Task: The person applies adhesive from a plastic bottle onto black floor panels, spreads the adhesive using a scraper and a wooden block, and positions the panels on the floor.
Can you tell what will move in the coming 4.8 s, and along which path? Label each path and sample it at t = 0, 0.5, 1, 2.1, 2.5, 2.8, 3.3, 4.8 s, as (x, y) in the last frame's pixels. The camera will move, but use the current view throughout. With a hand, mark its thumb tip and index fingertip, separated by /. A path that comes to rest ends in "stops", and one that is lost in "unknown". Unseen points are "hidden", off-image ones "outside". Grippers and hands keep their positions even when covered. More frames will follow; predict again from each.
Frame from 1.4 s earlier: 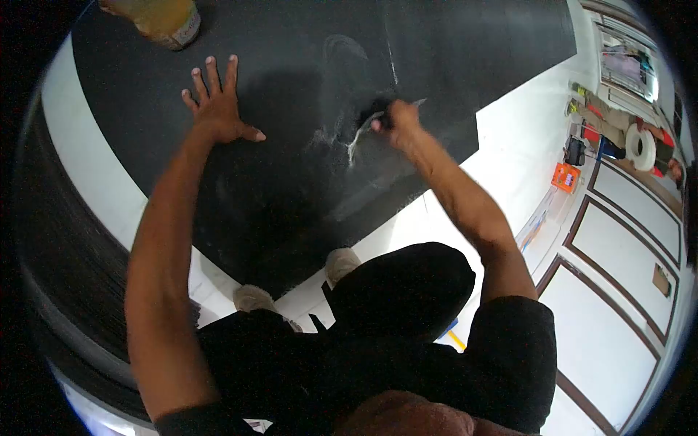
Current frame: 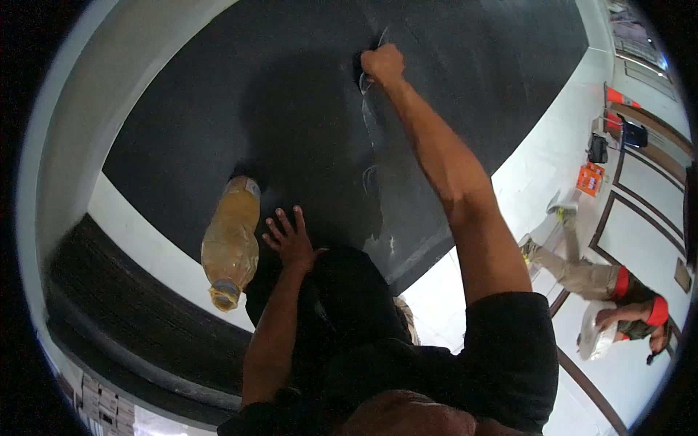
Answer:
plastic bottle of yellow adhesive: (231, 240) (231, 240) (231, 240) (231, 240) (231, 220) (263, 142) (225, 157) (228, 120)
flat glue scraper: (373, 61) (378, 112) (382, 80) (361, 71) (423, 220) (420, 226) (414, 222) (403, 58)
left hand: (326, 249)/(294, 207) (285, 267)/(267, 236) (250, 247)/(212, 223) (257, 255)/(220, 222) (262, 208)/(220, 192) (276, 167)/(241, 140) (238, 181)/(225, 165) (232, 151)/(211, 107)
right hand: (370, 55)/(375, 60) (381, 157)/(386, 145) (380, 80)/(385, 81) (378, 88)/(370, 72) (419, 229)/(421, 218) (417, 235)/(419, 232) (412, 232)/(412, 231) (414, 73)/(414, 48)

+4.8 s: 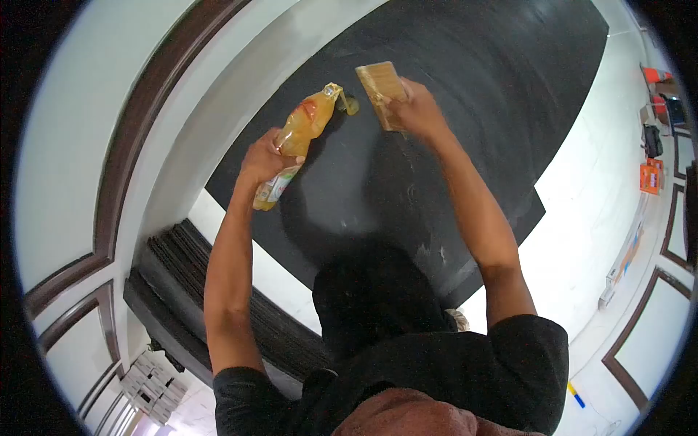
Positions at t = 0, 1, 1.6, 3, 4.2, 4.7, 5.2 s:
plastic bottle of yellow adhesive: (296, 142) (213, 266) (225, 278) stops
flat glue scraper: (383, 94) (383, 125) (351, 98) (354, 51) (320, 70) (343, 42) (294, 81)
left hand: (300, 160)/(287, 138) (230, 255)/(212, 269) (262, 254)/(251, 272) (280, 165)/(253, 165) (278, 163)/(251, 163) unknown
right hand: (389, 100)/(390, 86) (388, 132)/(382, 122) (368, 100)/(358, 93) (356, 66)/(361, 62) (332, 81)/(330, 73) (356, 48)/(347, 40) (299, 86)/(304, 77)

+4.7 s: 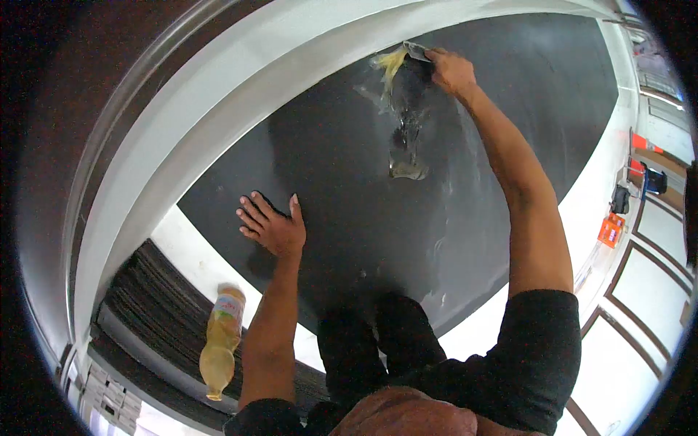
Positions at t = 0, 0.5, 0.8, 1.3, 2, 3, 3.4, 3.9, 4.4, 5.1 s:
flat glue scraper: (419, 52) (345, 86) (292, 117) (274, 153) (422, 184) (425, 238) (426, 220) (265, 155) (256, 152) (214, 194)
right hand: (434, 68)/(424, 52) (354, 97)/(359, 84) (307, 130)/(308, 114) (302, 156)/(288, 145) (441, 194)/(426, 179) (446, 249)/(432, 235) (425, 216)/(427, 214) (282, 169)/(289, 147) (285, 168)/(271, 150) (227, 197)/(230, 182)

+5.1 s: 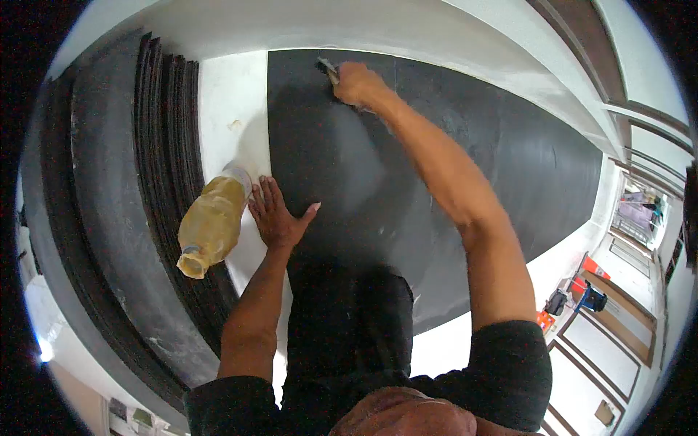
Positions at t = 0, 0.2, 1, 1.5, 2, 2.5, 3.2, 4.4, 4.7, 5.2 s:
flat glue scraper: (329, 71) (355, 69) (279, 68) (363, 121) (404, 113) (411, 195) (411, 197) (393, 243) (386, 214) (354, 140)
right hand: (344, 80)/(349, 74) (380, 79)/(366, 66) (295, 82)/(297, 73) (381, 129)/(364, 115) (407, 124)/(411, 119) (424, 204)/(412, 191) (419, 209)/(422, 199) (392, 239)/(400, 234) (386, 218)/(395, 206) (353, 130)/(356, 127)

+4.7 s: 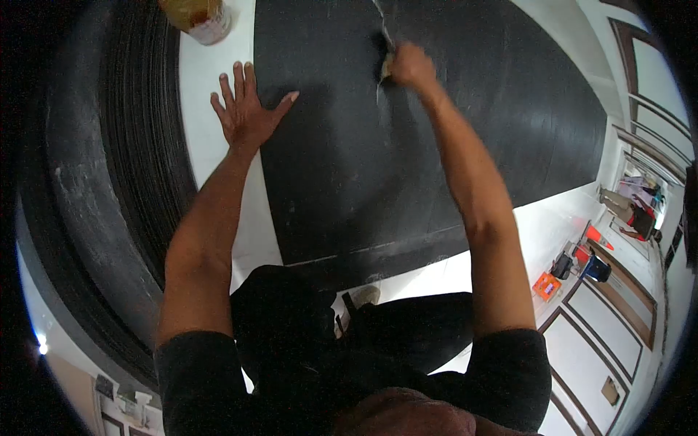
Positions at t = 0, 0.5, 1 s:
flat glue scraper: (389, 63) outside (336, 41)
right hand: (390, 65)/(399, 57) outside (364, 54)/(347, 38)

